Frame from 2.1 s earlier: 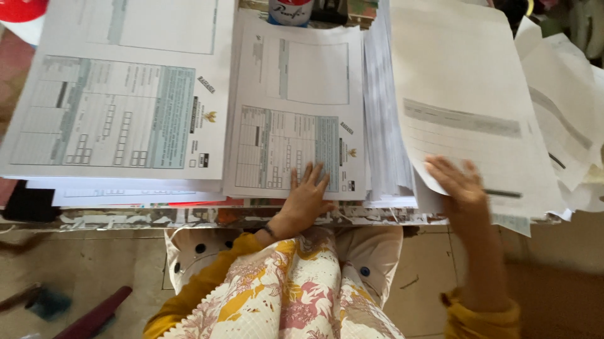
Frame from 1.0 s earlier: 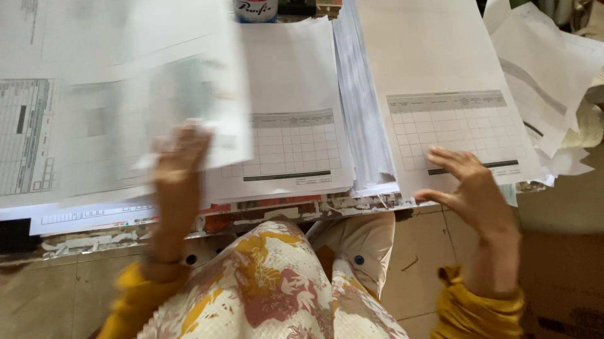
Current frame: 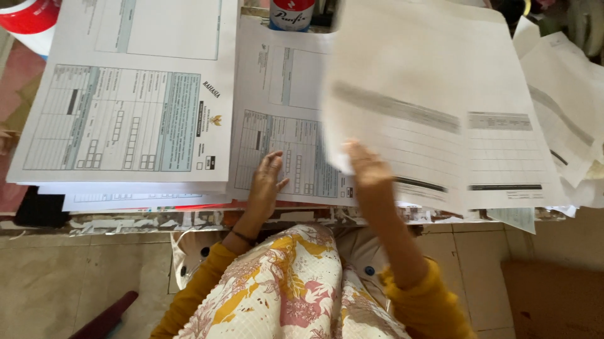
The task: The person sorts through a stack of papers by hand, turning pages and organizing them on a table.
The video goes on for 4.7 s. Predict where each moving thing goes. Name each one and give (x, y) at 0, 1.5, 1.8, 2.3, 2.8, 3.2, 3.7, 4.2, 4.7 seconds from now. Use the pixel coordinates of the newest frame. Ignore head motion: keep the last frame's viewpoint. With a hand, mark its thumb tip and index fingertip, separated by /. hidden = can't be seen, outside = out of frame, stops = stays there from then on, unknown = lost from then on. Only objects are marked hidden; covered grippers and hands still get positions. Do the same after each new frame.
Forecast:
white sheet with grey table: (396, 104) (309, 114) (309, 114) (309, 116) (307, 115) (306, 115) (306, 112) (391, 78) (317, 98)
white sheet with grey table: hidden hidden hidden (262, 181) (249, 178) (249, 178) (249, 178) (249, 178) hidden
form sheet with blue panels: (132, 80) (132, 80) (132, 80) (132, 80) (132, 80) (132, 80) (136, 77) (215, 91) (256, 176)
left hand: (278, 158)/(282, 151) (270, 181)/(265, 158) (269, 180)/(264, 158) (262, 178)/(260, 174) (244, 208)/(242, 203) (200, 178)/(191, 166) (192, 168)/(192, 161) (254, 172)/(270, 143) (330, 202)/(336, 181)
right hand: (352, 167)/(347, 149) (268, 164)/(266, 168) (267, 167)/(266, 174) (275, 178)/(275, 176) (269, 187)/(274, 182) (267, 190)/(274, 187) (267, 189)/(273, 183) (431, 100)/(433, 130) (278, 161)/(270, 145)

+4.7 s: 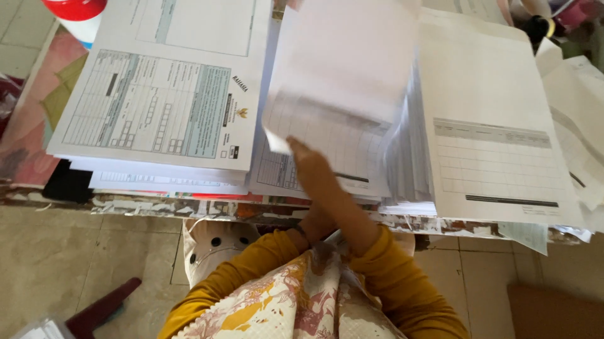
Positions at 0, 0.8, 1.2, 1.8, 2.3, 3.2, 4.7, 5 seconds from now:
white sheet with grey table: (338, 99) (325, 117) (329, 101) stops
stack of blue-panelled forms: (165, 73) (165, 73) (165, 73) (181, 54) (194, 54) (184, 39) (192, 70) (191, 82)
left hand: (342, 202)/(350, 181) (244, 177)/(238, 163) (174, 85)/(164, 78) outside outside outside outside (156, 8)/outside
right hand: (296, 157)/(290, 141) (301, 207)/(302, 175) (294, 168)/(295, 155) (252, 79)/(262, 66) (258, 83)/(265, 68) (270, 11)/(292, 5) (258, 23)/(269, 15) (361, 76)/(355, 69)

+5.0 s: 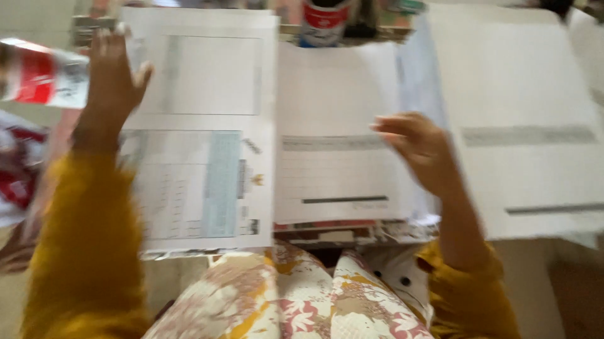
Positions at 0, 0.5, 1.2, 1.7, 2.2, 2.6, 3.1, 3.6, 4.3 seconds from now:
stack of blue-panelled forms: (198, 127) (173, 120) stops
form sheet with blue panels: (182, 116) (182, 116) (181, 122) (301, 121) (334, 126) (340, 133) stops
red pen: hidden hidden hidden hidden hidden hidden hidden (277, 245) (540, 119)
white sheet with grey table: (519, 121) (519, 121) (549, 132) (543, 145) stops
left hand: (152, 64)/(128, 27) (217, 250)/(212, 223) (204, 249)/(210, 204) (315, 212)/(352, 179) (349, 209)/(368, 182) (376, 235)/(373, 212) (248, 237)/(245, 223) (271, 253)/(275, 247) (370, 245)/(367, 243)
right hand: (386, 135)/(378, 125) (515, 260)/(526, 219) (544, 229)/(533, 213) (554, 197)/(555, 198) (540, 183)/(545, 185) outside (400, 250)/(401, 249) (323, 272)/(318, 261) (561, 122)/(546, 117)

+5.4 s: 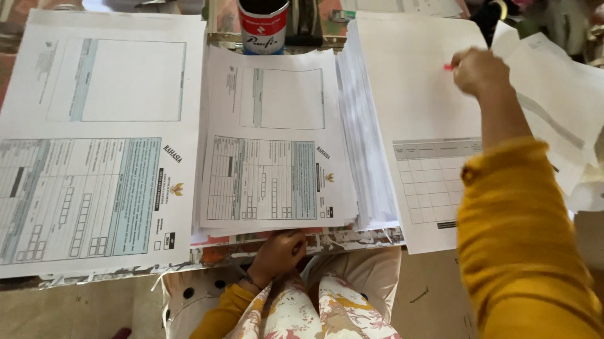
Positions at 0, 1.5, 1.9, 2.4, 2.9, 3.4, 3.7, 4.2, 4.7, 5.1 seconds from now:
red pen: (449, 68) (247, 274) (149, 243) hidden hidden hidden hidden hidden hidden hidden
white sheet with grey table: (429, 127) (429, 127) (429, 127) (429, 127) (429, 127) (429, 127) (429, 127) (429, 144) (277, 123) (331, 167)
left hand: (305, 243)/(303, 247) (209, 271)/(218, 269) (130, 247)/(104, 248) (143, 254)/(129, 250) (206, 255)/(202, 247) (223, 266)/(219, 245) (192, 307)/(203, 283) (154, 266)/(134, 233) (145, 265)/(135, 242) (77, 248)/(106, 212)
right hand: (458, 68)/(451, 67) (272, 295)/(273, 279) (315, 270)/(315, 266) (210, 223)/(217, 214) (226, 245)/(228, 236) (456, 277)/(468, 222) (465, 262)/(461, 231) (416, 212)/(381, 199) (262, 195)/(246, 189) (271, 243)/(271, 209)

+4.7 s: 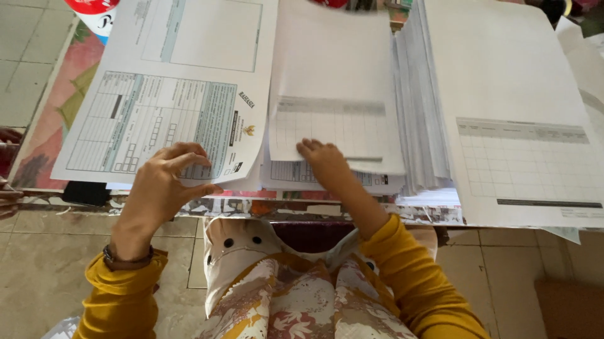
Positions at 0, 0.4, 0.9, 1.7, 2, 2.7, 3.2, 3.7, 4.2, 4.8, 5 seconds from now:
white sheet with grey table: (332, 89) (388, 129) (388, 129) (388, 129) (388, 129) (388, 129) hidden hidden hidden hidden hidden
form sheet with blue panels: (172, 80) (182, 78) (323, 91) (319, 109) (321, 109) (323, 108) (328, 109) (330, 106) (329, 106) (327, 103) (311, 79)
form sheet with blue panels: hidden hidden hidden hidden hidden hidden (405, 172) (404, 178) (425, 144) stops
white sheet with grey table: (514, 111) (514, 111) (514, 111) (514, 111) (514, 111) (514, 111) (514, 111) (514, 111) (523, 118) (519, 108) (453, 103)
left hand: (217, 190)/(210, 168) (166, 163)/(194, 133) (314, 173)/(345, 142) (364, 149)/(361, 162) (365, 153)/(359, 166) (370, 157)/(359, 169) (374, 187)/(369, 161) (359, 182)/(365, 161) (356, 168)/(350, 150) (332, 149)/(334, 174) (308, 107)/(317, 100)
right hand: (312, 155)/(298, 148) (329, 187)/(329, 159) (490, 210)/(492, 192) (346, 177)/(359, 155) (356, 171)/(362, 162) (367, 169)/(371, 173) (379, 174)/(377, 171) (384, 177)/(400, 170) (505, 234)/(514, 195) (521, 192)/(489, 156) (412, 161)/(399, 152)

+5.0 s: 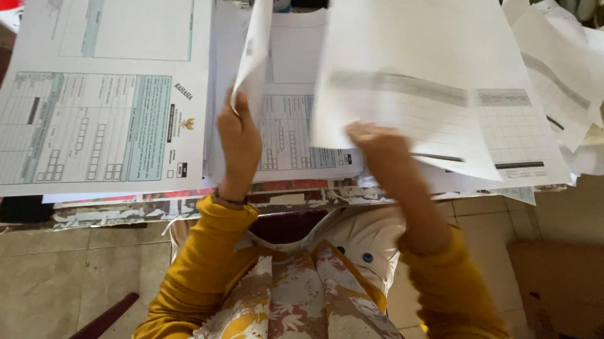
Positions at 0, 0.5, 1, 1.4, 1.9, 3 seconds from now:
form sheet with blue panels: (247, 66) (287, 78) (280, 96) (280, 92) (278, 84) (278, 84)
white sheet with grey table: (401, 80) (327, 169) hidden hidden hidden hidden
white sheet with grey table: (510, 94) (510, 94) (510, 94) (510, 94) (510, 94) (457, 69)
left hand: (237, 95)/(252, 87) (296, 151)/(310, 125) (315, 187)/(301, 153) (274, 182)/(276, 167) (193, 197)/(176, 157) (143, 191)/(145, 164)
right hand: (362, 143)/(350, 135) (267, 204)/(262, 198) (313, 208)/(315, 209) (312, 191)/(315, 185) (448, 197)/(466, 154) (463, 179)/(463, 168)

